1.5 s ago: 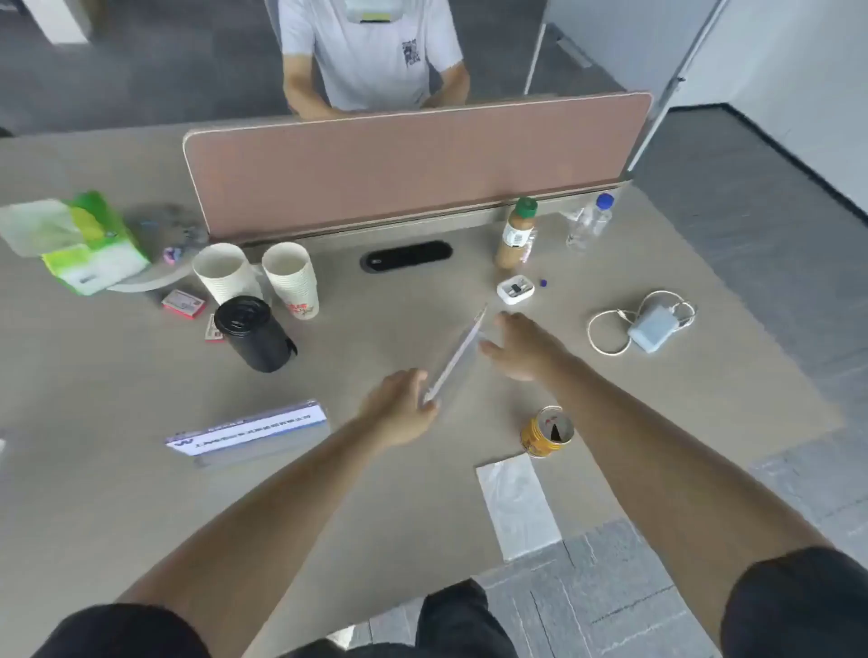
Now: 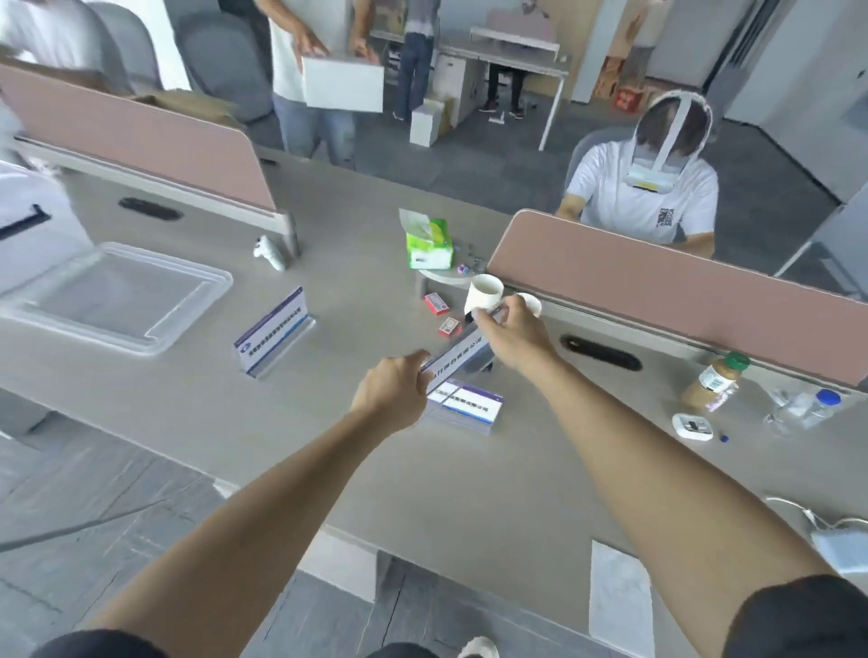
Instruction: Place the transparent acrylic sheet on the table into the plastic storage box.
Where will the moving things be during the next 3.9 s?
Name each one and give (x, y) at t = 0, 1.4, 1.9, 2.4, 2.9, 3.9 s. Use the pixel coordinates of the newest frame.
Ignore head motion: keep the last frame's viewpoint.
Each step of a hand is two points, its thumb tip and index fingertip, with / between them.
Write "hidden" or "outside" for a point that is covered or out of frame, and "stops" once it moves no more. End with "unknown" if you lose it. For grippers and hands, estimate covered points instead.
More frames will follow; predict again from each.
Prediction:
clear acrylic name sign: (458, 355) outside outside outside outside outside
left hand: (422, 368)/(420, 368) outside outside outside outside outside
right hand: (475, 307)/(494, 308) outside outside outside outside outside

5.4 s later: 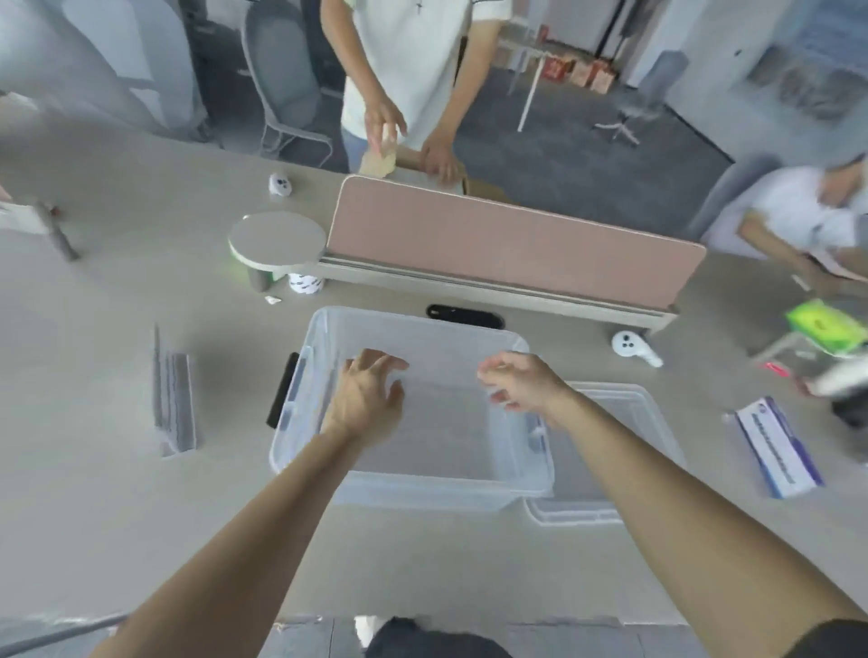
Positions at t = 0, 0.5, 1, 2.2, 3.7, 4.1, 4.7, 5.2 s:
clear acrylic name sign: hidden outside outside outside outside outside (719, 411) (529, 392)
left hand: (392, 384)/(404, 366) (635, 473)/(648, 461) outside outside outside outside (857, 495)/(732, 469) (622, 478)/(533, 448)
right hand: (478, 373)/(478, 371) (807, 547)/(796, 546) outside outside outside outside (728, 345)/(650, 358) (541, 306)/(533, 324)

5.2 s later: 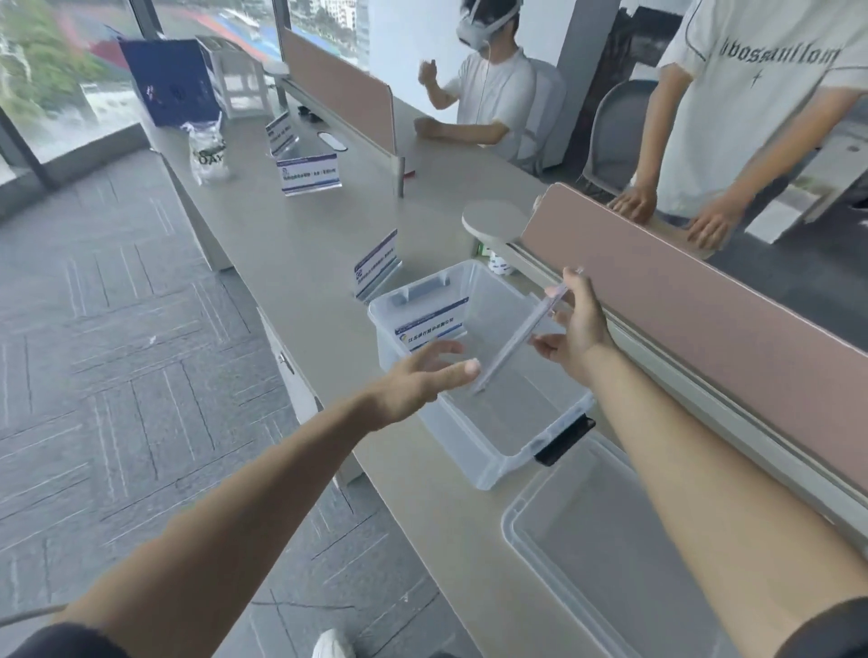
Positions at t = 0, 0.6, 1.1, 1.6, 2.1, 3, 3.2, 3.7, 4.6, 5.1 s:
clear acrylic name sign: (518, 341) (477, 325) (452, 352) (448, 338) stops
left hand: (478, 366)/(471, 353) (435, 305)/(434, 287) (429, 304)/(440, 281) (420, 298)/(440, 278) (419, 297)/(440, 278) (443, 291)/(457, 284) (472, 325)/(492, 322) (554, 474)/(566, 482) outside outside
right hand: (563, 272)/(551, 286) (503, 282)/(498, 292) (486, 319)/(478, 321) (429, 323)/(486, 310) (421, 325)/(467, 306) (481, 320)/(493, 323) (511, 354)/(522, 358) (627, 565)/(645, 562) outside outside

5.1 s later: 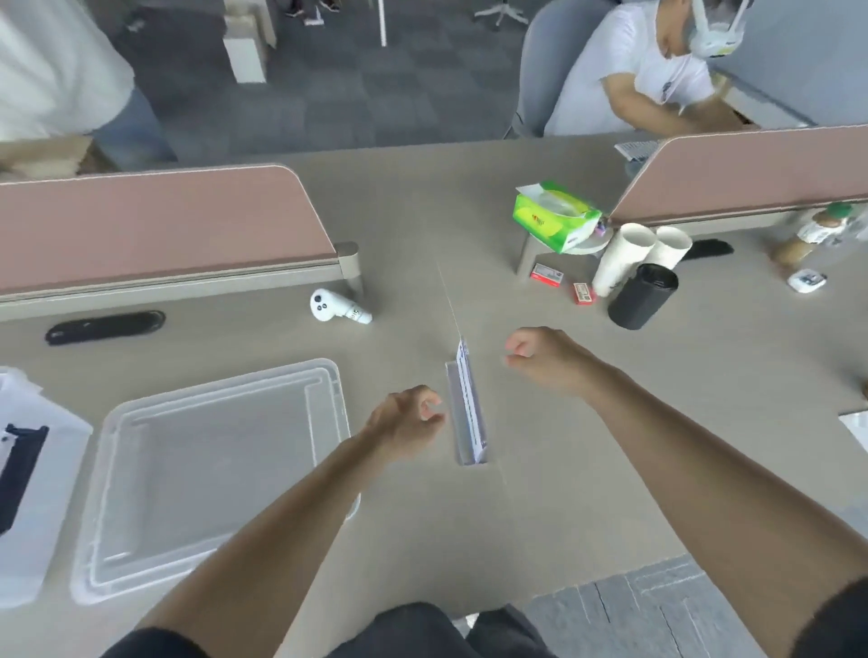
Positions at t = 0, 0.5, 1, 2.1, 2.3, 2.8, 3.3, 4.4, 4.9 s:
clear acrylic name sign: (468, 403) (474, 394) (456, 390) outside outside outside outside outside outside
left hand: (442, 411)/(441, 402) (493, 426)/(477, 422) (460, 421)/(464, 420) outside outside outside outside outside outside
right hand: (505, 358)/(507, 352) (469, 355)/(470, 345) (446, 362)/(438, 343) outside outside outside outside outside outside

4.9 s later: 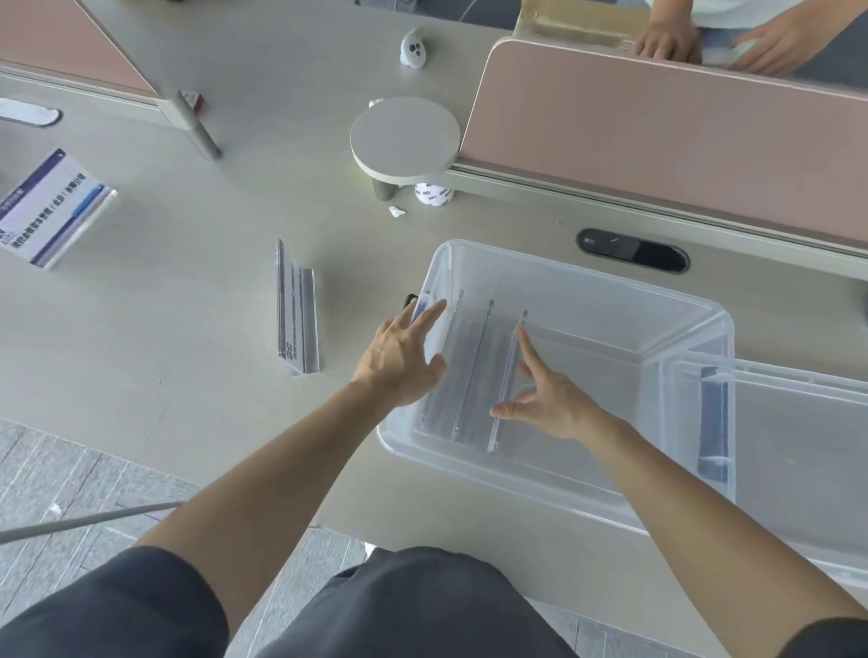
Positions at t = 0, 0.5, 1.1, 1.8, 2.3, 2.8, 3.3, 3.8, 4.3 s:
clear acrylic name sign: (297, 311) (297, 311) (297, 311) (291, 305) (261, 302) (273, 215) (501, 257) (693, 320) (621, 364)
left hand: (438, 354)/(442, 299) (437, 355)/(440, 296) (428, 318)/(408, 287) (299, 335)/(275, 333) (253, 341)/(262, 344) (262, 269)/(299, 255) (459, 308)/(481, 309) (714, 434)/(626, 342) (623, 447)/(586, 388)
right hand: (486, 412)/(521, 325) (479, 404)/(516, 323) (470, 298)/(484, 309) (256, 261)/(280, 235) (240, 260)/(252, 244) (224, 156)/(250, 87) (454, 170)/(543, 107) (695, 268)/(710, 219) (635, 315)/(631, 298)

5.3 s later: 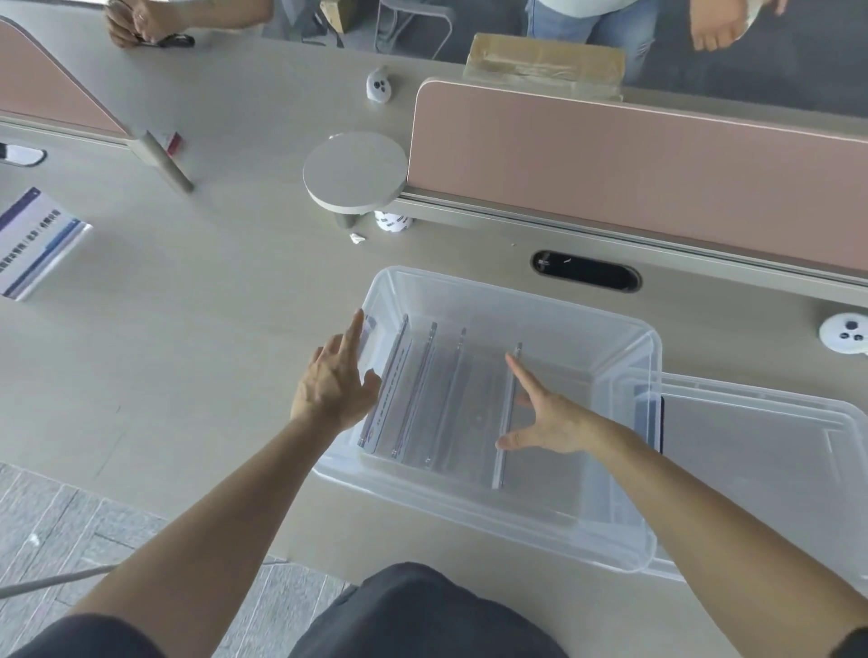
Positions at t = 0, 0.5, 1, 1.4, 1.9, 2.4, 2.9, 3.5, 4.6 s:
clear acrylic name sign: (507, 415) (484, 412) (475, 406) (478, 436) (478, 436) hidden hidden hidden hidden
clear acrylic name sign: (38, 244) (38, 244) (38, 244) (38, 244) (38, 244) (38, 244) (38, 244) (39, 251) (102, 216)
left hand: (371, 371)/(356, 309) (368, 372)/(359, 308) (368, 373)/(359, 309) (367, 361)/(347, 313) (122, 415)/(133, 401) outside outside outside outside
right hand: (493, 450)/(505, 355) (469, 443)/(491, 350) (458, 434)/(485, 343) (464, 373)/(475, 361) (202, 371)/(213, 373) outside outside outside outside/(40, 175)

